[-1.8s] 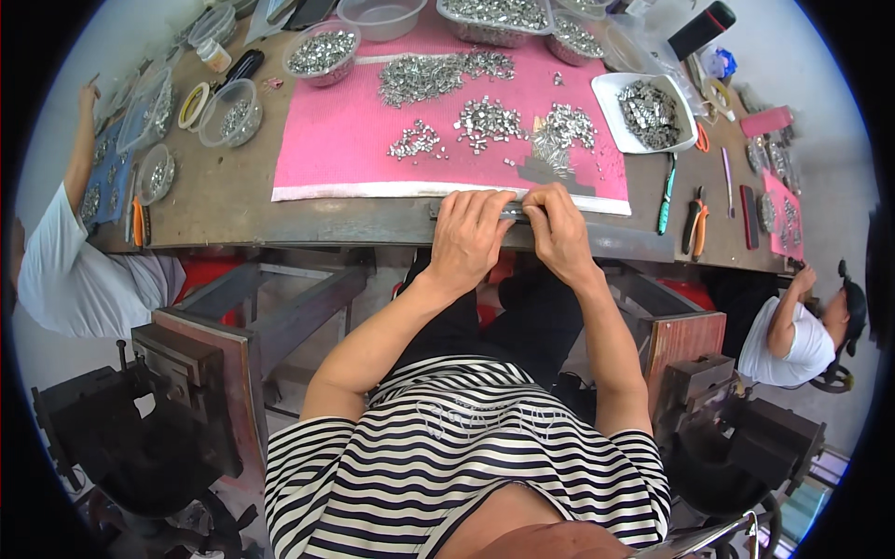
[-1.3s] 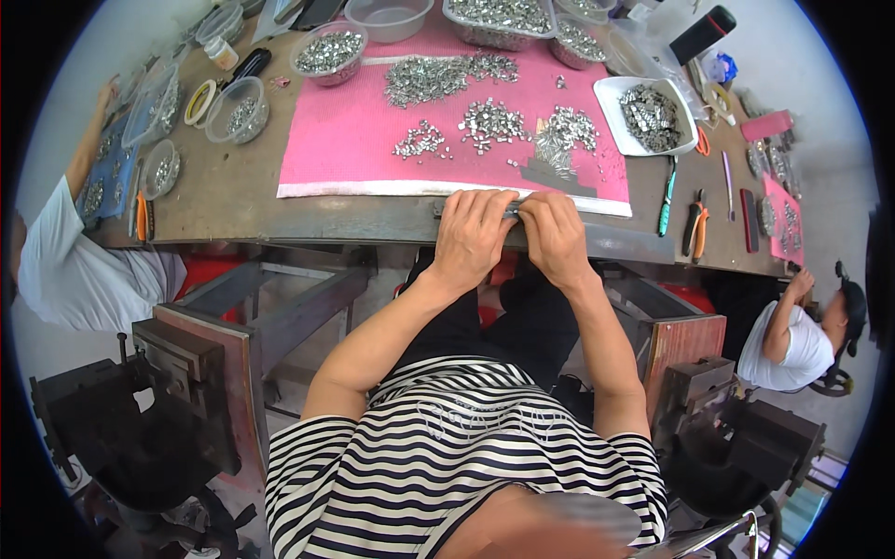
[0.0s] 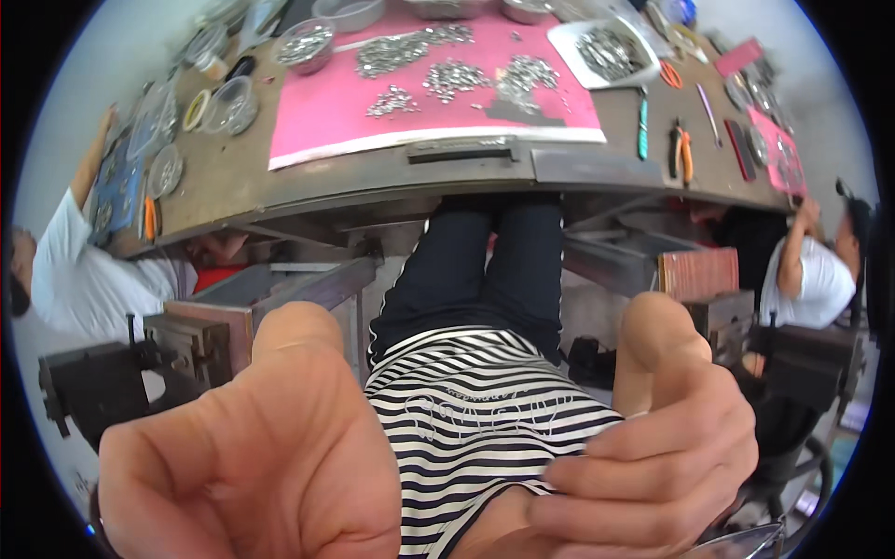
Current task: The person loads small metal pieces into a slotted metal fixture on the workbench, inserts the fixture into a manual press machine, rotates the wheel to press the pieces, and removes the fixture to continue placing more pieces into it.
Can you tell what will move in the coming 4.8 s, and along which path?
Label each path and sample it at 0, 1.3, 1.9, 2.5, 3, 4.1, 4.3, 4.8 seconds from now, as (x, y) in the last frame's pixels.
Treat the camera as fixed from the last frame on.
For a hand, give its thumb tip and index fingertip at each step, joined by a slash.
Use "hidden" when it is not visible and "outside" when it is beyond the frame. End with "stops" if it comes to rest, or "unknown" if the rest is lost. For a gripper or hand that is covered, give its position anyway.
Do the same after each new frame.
left hand: outside (375, 72)/(374, 63) (435, 114)/(438, 106) (424, 122)/(421, 117) (425, 118)/(423, 114) (417, 140)/(416, 135) (429, 148)/(426, 143) (440, 154)/(435, 147)
right hand: (525, 538)/(539, 516) (395, 61)/(398, 59) (468, 122)/(467, 112) (467, 123)/(462, 117) (469, 138)/(472, 132) (450, 125)/(453, 120) (456, 125)/(460, 121) (459, 150)/(461, 144)

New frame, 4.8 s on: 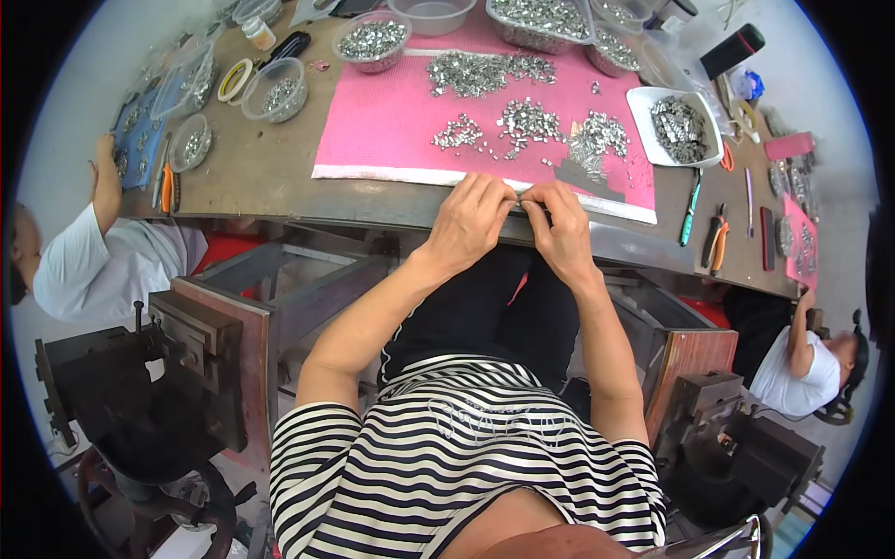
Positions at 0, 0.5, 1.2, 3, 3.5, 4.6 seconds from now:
left hand: (507, 204)/(506, 196) (508, 208)/(506, 202) (497, 161)/(499, 156) (523, 212)/(521, 205) (491, 163)/(491, 158) (505, 162)/(501, 157)
right hand: (526, 204)/(531, 200) (527, 177)/(526, 171) (538, 180)/(539, 173) (557, 180)/(550, 179) (513, 156)/(520, 152) (544, 208)/(547, 203)

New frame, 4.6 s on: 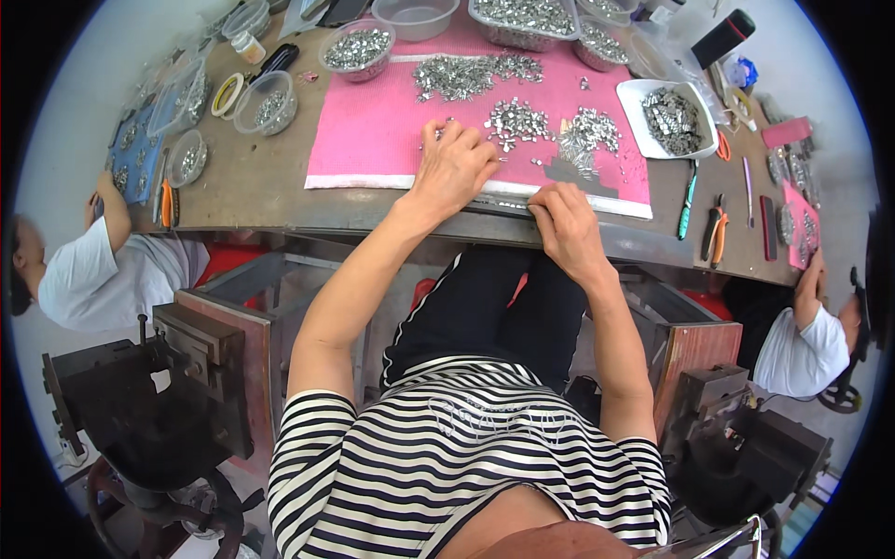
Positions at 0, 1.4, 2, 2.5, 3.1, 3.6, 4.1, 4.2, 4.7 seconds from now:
slotted metal fixture: (505, 205) (543, 212) (523, 209) (666, 296) (722, 408) (715, 408) (723, 416) stops
large black press handwheel: (741, 503) (741, 503) (741, 503) (741, 503) (741, 503) (741, 503) (749, 545) (756, 538) (745, 539)
left hand: (494, 163)/(490, 158) (527, 209)/(525, 203) (495, 217)/(491, 173) (583, 236)/(598, 217) (722, 367)/(730, 369) (720, 387)/(725, 379) (681, 413)/(701, 402) (681, 409)/(700, 400) (676, 420)/(713, 396)
right hand: (536, 207)/(538, 203) (565, 200)/(565, 190) (560, 225)/(566, 196) (629, 315)/(660, 294) (677, 407)/(686, 426) (684, 480)/(703, 489) outside outside outside

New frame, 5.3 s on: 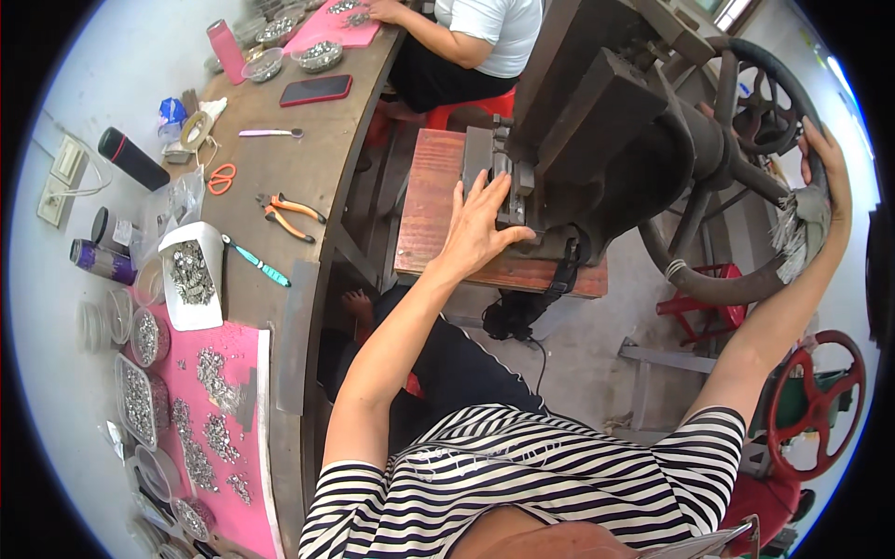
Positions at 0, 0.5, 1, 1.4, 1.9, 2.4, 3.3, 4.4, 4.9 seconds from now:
slotted metal fixture: (503, 189) (507, 188) (505, 185) (504, 185) (502, 184) (501, 188) (480, 202) (279, 429) (276, 435)
large black press handwheel: (726, 162) (730, 162) (723, 158) (728, 163) (725, 161) (723, 161) hidden (643, 337) (643, 337)
right hand: (805, 117)/(803, 132) (807, 122)/(805, 139) (771, 233)/(778, 236) (802, 137)/(804, 147) (799, 172)/(803, 176) (802, 163)/(816, 150) unknown

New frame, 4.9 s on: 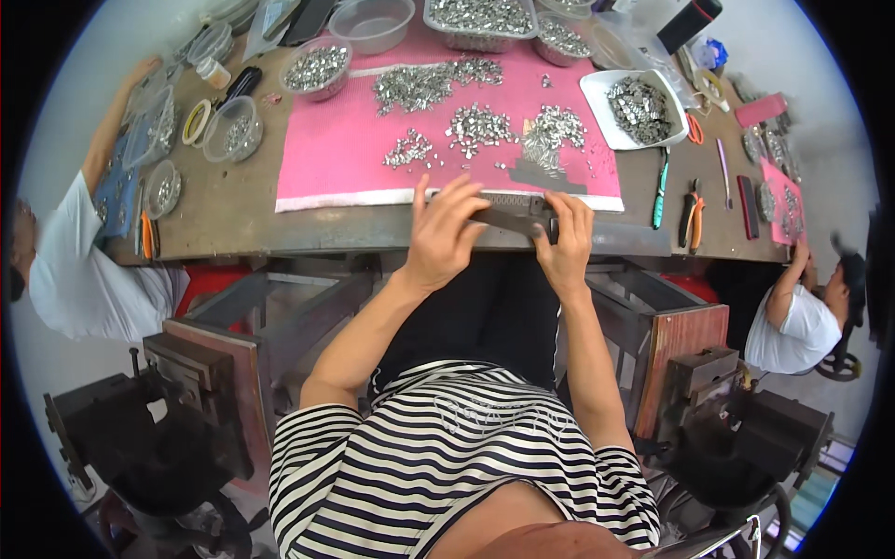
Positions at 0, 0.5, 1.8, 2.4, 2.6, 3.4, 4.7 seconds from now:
slotted metal fixture: (503, 208) (492, 207) (512, 202) hidden hidden (502, 204) (553, 208)
left hand: (472, 220)/(477, 200) (428, 223)/(428, 214) (481, 222)/(473, 195) unknown
right hand: (530, 221)/(548, 193) (529, 217)/(547, 193) (590, 134)/(588, 131) (587, 136)/(588, 132) (590, 135)/(592, 134) (535, 208)/(532, 201) (583, 178)/(583, 154)

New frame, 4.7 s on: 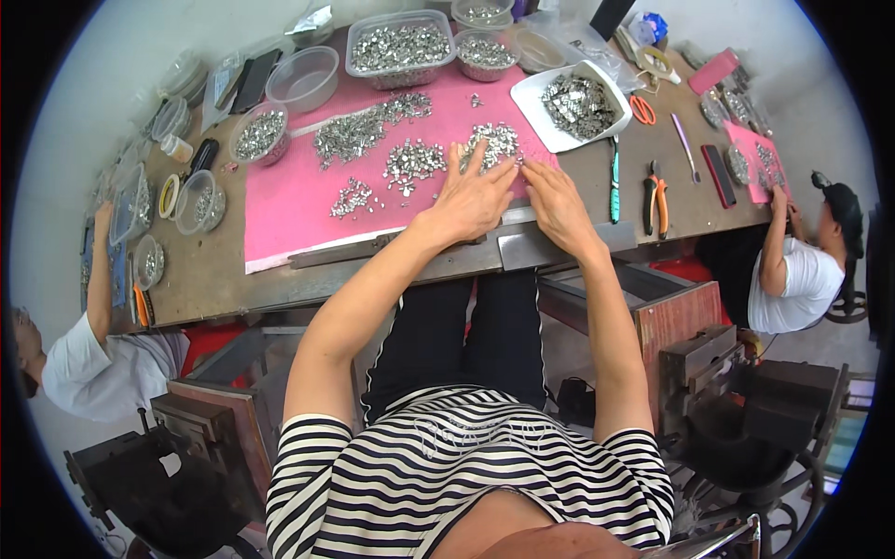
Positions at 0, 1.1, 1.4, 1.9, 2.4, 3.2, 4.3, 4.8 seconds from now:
slotted metal fixture: (475, 229) (475, 229) (475, 229) (475, 229) (448, 235) (428, 237) (404, 242) (404, 242)
left hand: (507, 192)/(513, 161) (518, 187)/(512, 182) (504, 183)/(499, 181) (453, 229)/(450, 224) (449, 233)/(449, 226) (425, 227)/(423, 218) (373, 209)/(374, 204) (377, 207)/(371, 206)
right hand: (530, 186)/(526, 162) (535, 194)/(534, 187) (525, 194)/(528, 190) (470, 225)/(474, 220) (521, 186)/(525, 184) (459, 225)/(465, 222) (396, 203)/(394, 196) (424, 212)/(425, 208)

